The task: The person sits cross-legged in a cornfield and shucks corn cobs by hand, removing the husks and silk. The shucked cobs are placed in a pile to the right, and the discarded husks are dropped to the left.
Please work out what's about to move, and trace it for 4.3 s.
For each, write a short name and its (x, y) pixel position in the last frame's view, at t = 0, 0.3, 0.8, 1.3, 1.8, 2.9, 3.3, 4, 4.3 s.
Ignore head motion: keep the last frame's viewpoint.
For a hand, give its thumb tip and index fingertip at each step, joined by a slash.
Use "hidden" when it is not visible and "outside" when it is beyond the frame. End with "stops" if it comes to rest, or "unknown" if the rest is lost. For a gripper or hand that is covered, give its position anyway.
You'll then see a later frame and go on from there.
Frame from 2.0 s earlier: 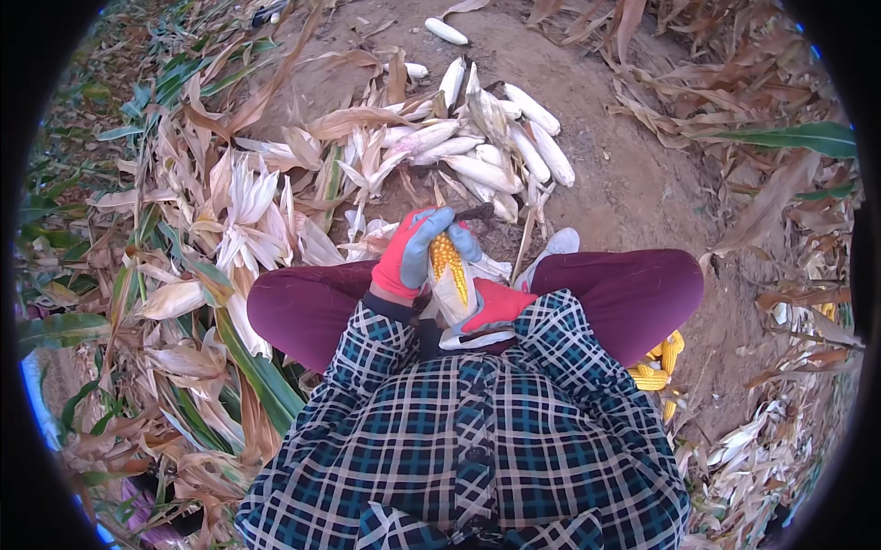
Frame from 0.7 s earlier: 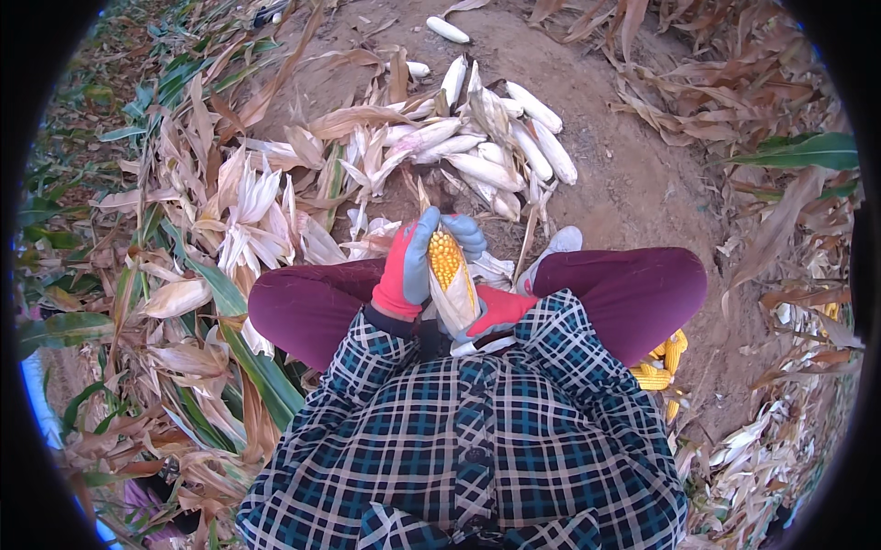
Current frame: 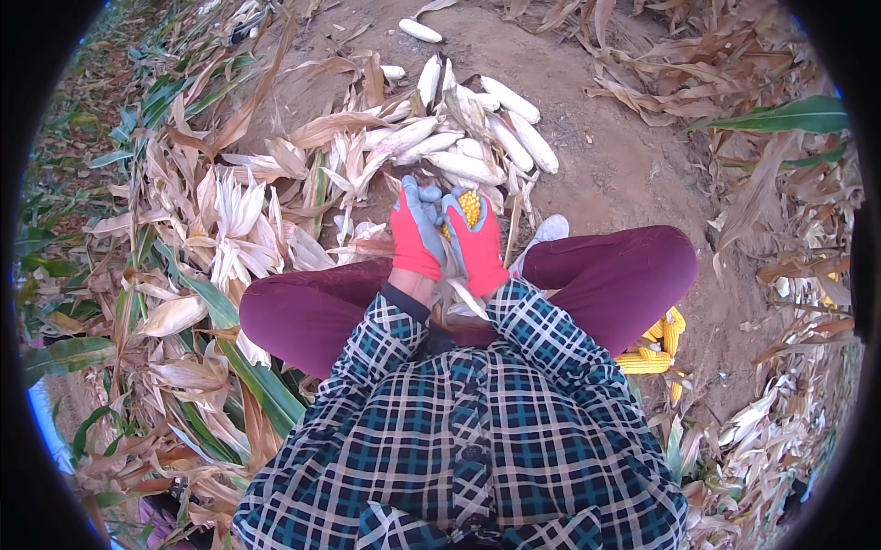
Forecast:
yellow corn cob: (468, 227) (474, 244) (542, 198) (526, 201) (504, 189) (511, 219) (499, 210) (487, 204) (454, 185)
reddish-tipped bunch of corn husks: (457, 275) (463, 275) (463, 239) (418, 247) (471, 276) (488, 304) (482, 306) (466, 306) (453, 302)
left hand: (407, 181)/(426, 199) (397, 182)/(416, 204) (364, 214)/(384, 230) (492, 240)/(468, 201) (480, 258)/(470, 237) (488, 287)/(478, 271) (482, 283)/(479, 266) (465, 284)/(467, 272) (457, 272)/(461, 261)
right hand: (446, 208)/(463, 192) (482, 202)/(463, 209) (565, 175)/(550, 173) (516, 187)/(532, 176) (518, 185)/(502, 176) (560, 176)/(540, 176) (542, 175)/(532, 167) (524, 185)/(511, 189) (440, 286)/(441, 292)

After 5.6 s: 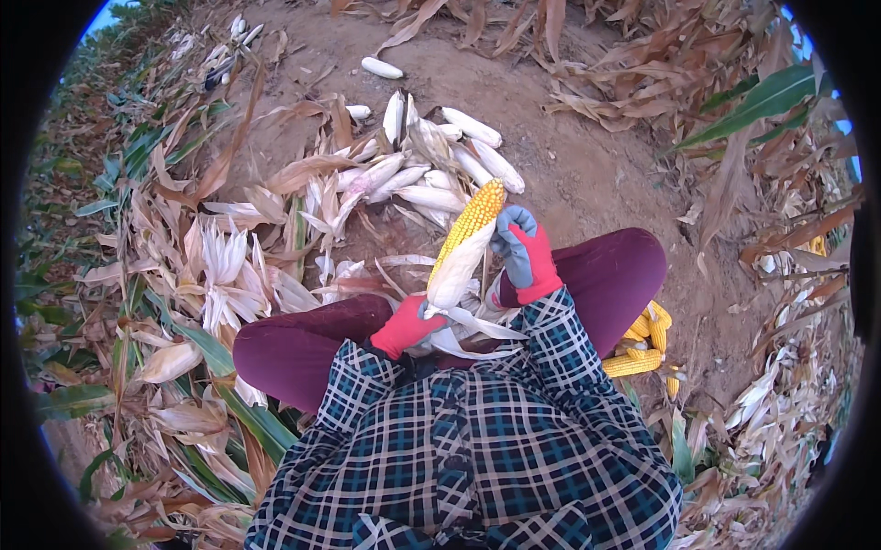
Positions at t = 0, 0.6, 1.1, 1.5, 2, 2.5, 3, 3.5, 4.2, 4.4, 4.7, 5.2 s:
yellow corn cob: (465, 245) (456, 237) (458, 238) (459, 233) (431, 221) (476, 259) (480, 281) (443, 303) (415, 288) (417, 274) (541, 250) (696, 304)
reddish-tipped bunch of corn husks: (452, 327) (450, 330) (450, 325) (446, 314) (424, 298) (401, 290) (435, 179) (373, 223) (306, 200) (308, 187) (180, 230) (224, 261)
left hand: (446, 321)/(445, 301) (446, 322)/(448, 308) (440, 308)/(436, 292) (432, 296)/(424, 277) (411, 281)/(408, 266) (398, 275)/(408, 242) (377, 238)/(353, 206) (393, 251)/(418, 245) (312, 192)/(329, 205) (302, 175)/(311, 207) (175, 239)/(205, 200) (348, 237)/(376, 228)
right hand: (502, 220)/(497, 216) (501, 214)/(498, 220) (504, 225)/(499, 227) (478, 235)/(476, 236) (441, 333)/(430, 316) (542, 235)/(501, 241) (473, 313)/(470, 298) (454, 349)/(450, 318) (407, 310)/(398, 305) (427, 268)/(389, 295) (562, 276)/(503, 271) (717, 296)/(705, 271)

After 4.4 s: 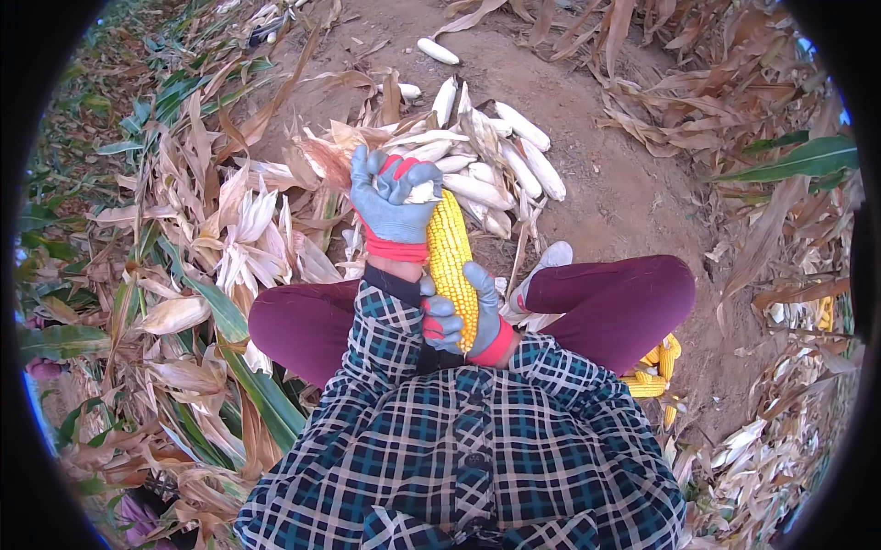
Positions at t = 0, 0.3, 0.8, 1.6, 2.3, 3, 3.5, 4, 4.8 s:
yellow corn cob: (452, 267) (577, 262) (706, 338) (643, 265) (643, 265) hidden hidden hidden hidden
corn cob with pale husk: (544, 170) (544, 170) (544, 170) (536, 168) (491, 146) (443, 284) (452, 288) (460, 257) (498, 239)
reddish-tipped bunch of corn husks: (344, 159) (201, 184) (243, 223) stops
left hand: (348, 147)/(354, 181) (197, 194)/(234, 157) (383, 217)/(413, 213) (425, 239)/(446, 238) (441, 225)/(444, 215) (405, 238)/(434, 232) (412, 239)/(441, 245) (398, 213)/(418, 226) (445, 257)/(439, 236)
right hand: (467, 264)/(425, 286) (603, 295)/(547, 280) (730, 335)/(722, 309) (535, 196)/(564, 184) (505, 180)/(503, 165) (448, 342)/(445, 288) (447, 339)/(443, 284) (456, 273)/(441, 257) (493, 232)/(501, 211)

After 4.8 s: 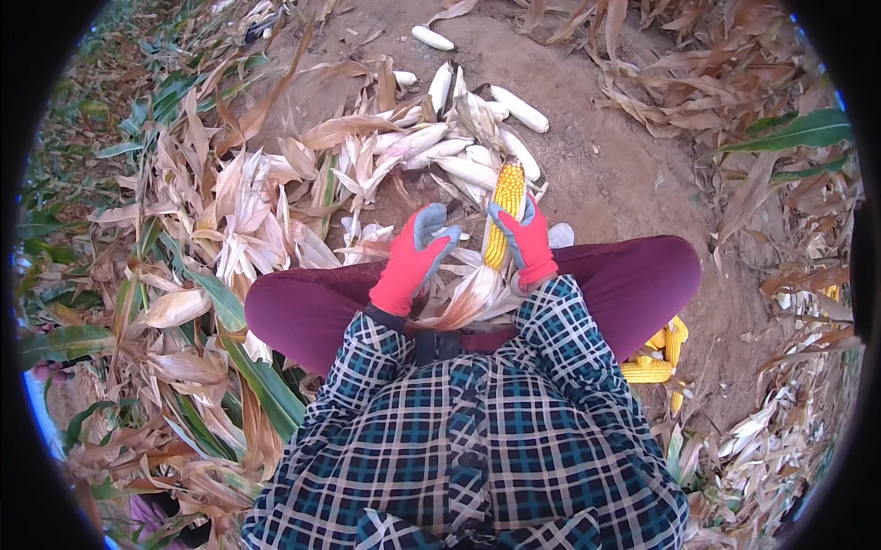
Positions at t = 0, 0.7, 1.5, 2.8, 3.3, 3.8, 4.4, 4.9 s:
corn cob with pale husk: (504, 216) (435, 251) (437, 271) (468, 221) (561, 207) (521, 220) (514, 209) (503, 218)
left hand: (451, 233)/(444, 213) (392, 199)/(426, 198) (393, 213)/(426, 215) (381, 174)/(406, 200) (466, 255)/(458, 252) (513, 267)/(500, 222) (481, 224)/(462, 188) (479, 209)/(470, 190)
right hand: (499, 209)/(507, 189) (435, 307)/(438, 266) (443, 327)/(433, 274) (451, 220)/(458, 196) (583, 170)/(568, 168) (577, 191)/(519, 173) (480, 252)/(484, 220) (470, 267)/(477, 218)

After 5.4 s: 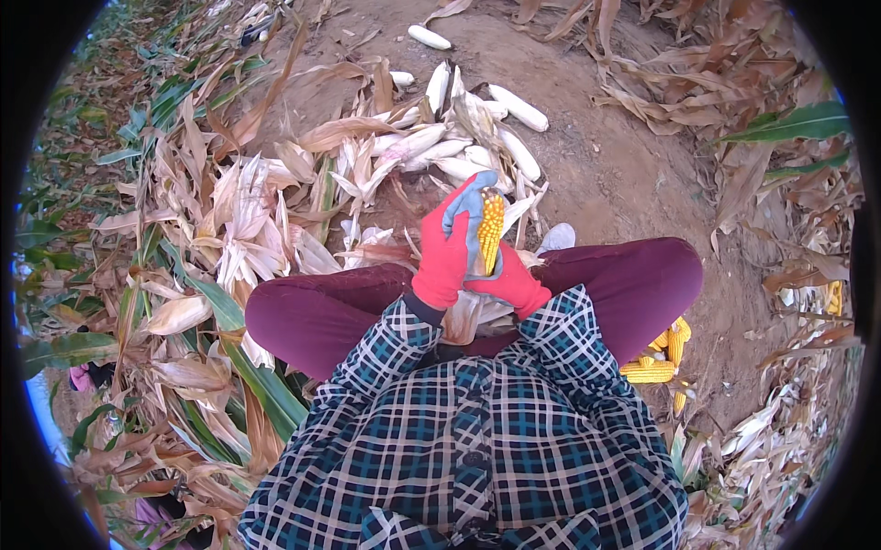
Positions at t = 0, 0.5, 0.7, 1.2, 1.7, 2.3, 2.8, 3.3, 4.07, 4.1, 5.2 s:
corn cob with pale husk: (487, 234) (474, 240) (474, 239) (476, 236) (482, 231) (545, 215) (449, 277) (450, 296) (459, 295) (458, 294) (420, 267)
pale corn husk leaves: hidden hidden hidden hidden hidden (468, 274) (490, 176) (502, 200) (494, 182) (492, 177) (210, 241)
left hand: (479, 204)/(482, 178) (442, 211)/(453, 202) (436, 212)/(450, 204) (461, 221)/(457, 200) (413, 222)/(428, 225) (429, 235)/(442, 251) (419, 213)/(462, 214) (424, 225)/(474, 240) (482, 293)/(474, 241) (479, 292)/(475, 245) (415, 235)/(425, 221)
right hand: (460, 285)/(464, 233) (464, 293)/(458, 244) (464, 293)/(453, 247) (466, 291)/(457, 247) (480, 258)/(461, 243) (546, 208)/(526, 203) (439, 273)/(437, 225) (453, 242)/(477, 174) (502, 173)/(486, 227) (510, 168)/(496, 226) (473, 189)/(465, 174)

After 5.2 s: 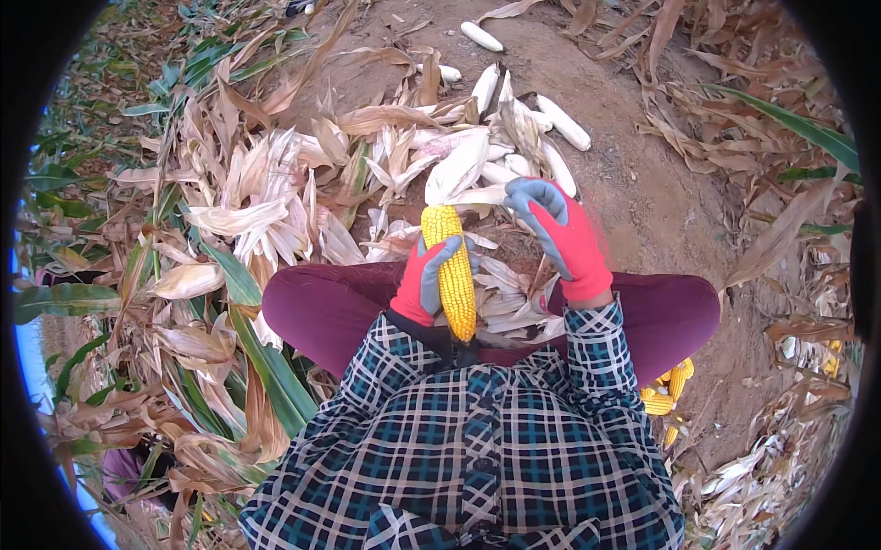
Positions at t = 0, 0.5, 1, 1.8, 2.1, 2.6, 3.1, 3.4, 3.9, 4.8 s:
corn cob with pale husk: (450, 272) (491, 304) (501, 299) (494, 281) (507, 294) (481, 276) (531, 242) (732, 270) hidden hidden
cream bunch of corn husks: (460, 172) (560, 190) (566, 201) (528, 229) (628, 171) (458, 100) (284, 168) stops
left hand: (451, 240)/(461, 227) (473, 246)/(525, 287) (517, 310)/(522, 277) (498, 318)/(484, 275) (495, 331)/(528, 308) (453, 354)/(507, 298) (529, 268)/(534, 248) (511, 276)/(524, 277) (498, 254)/(512, 255) (472, 228)/(481, 229)
right hand: (518, 205)/(511, 187) (535, 220)/(524, 202) (534, 254)/(530, 241) (512, 212)/(503, 208) (624, 161)/(594, 211) (463, 121)/(431, 123) (582, 223)/(510, 208) (756, 290)/(750, 244) (771, 362)/(776, 319) (512, 211)/(527, 180)

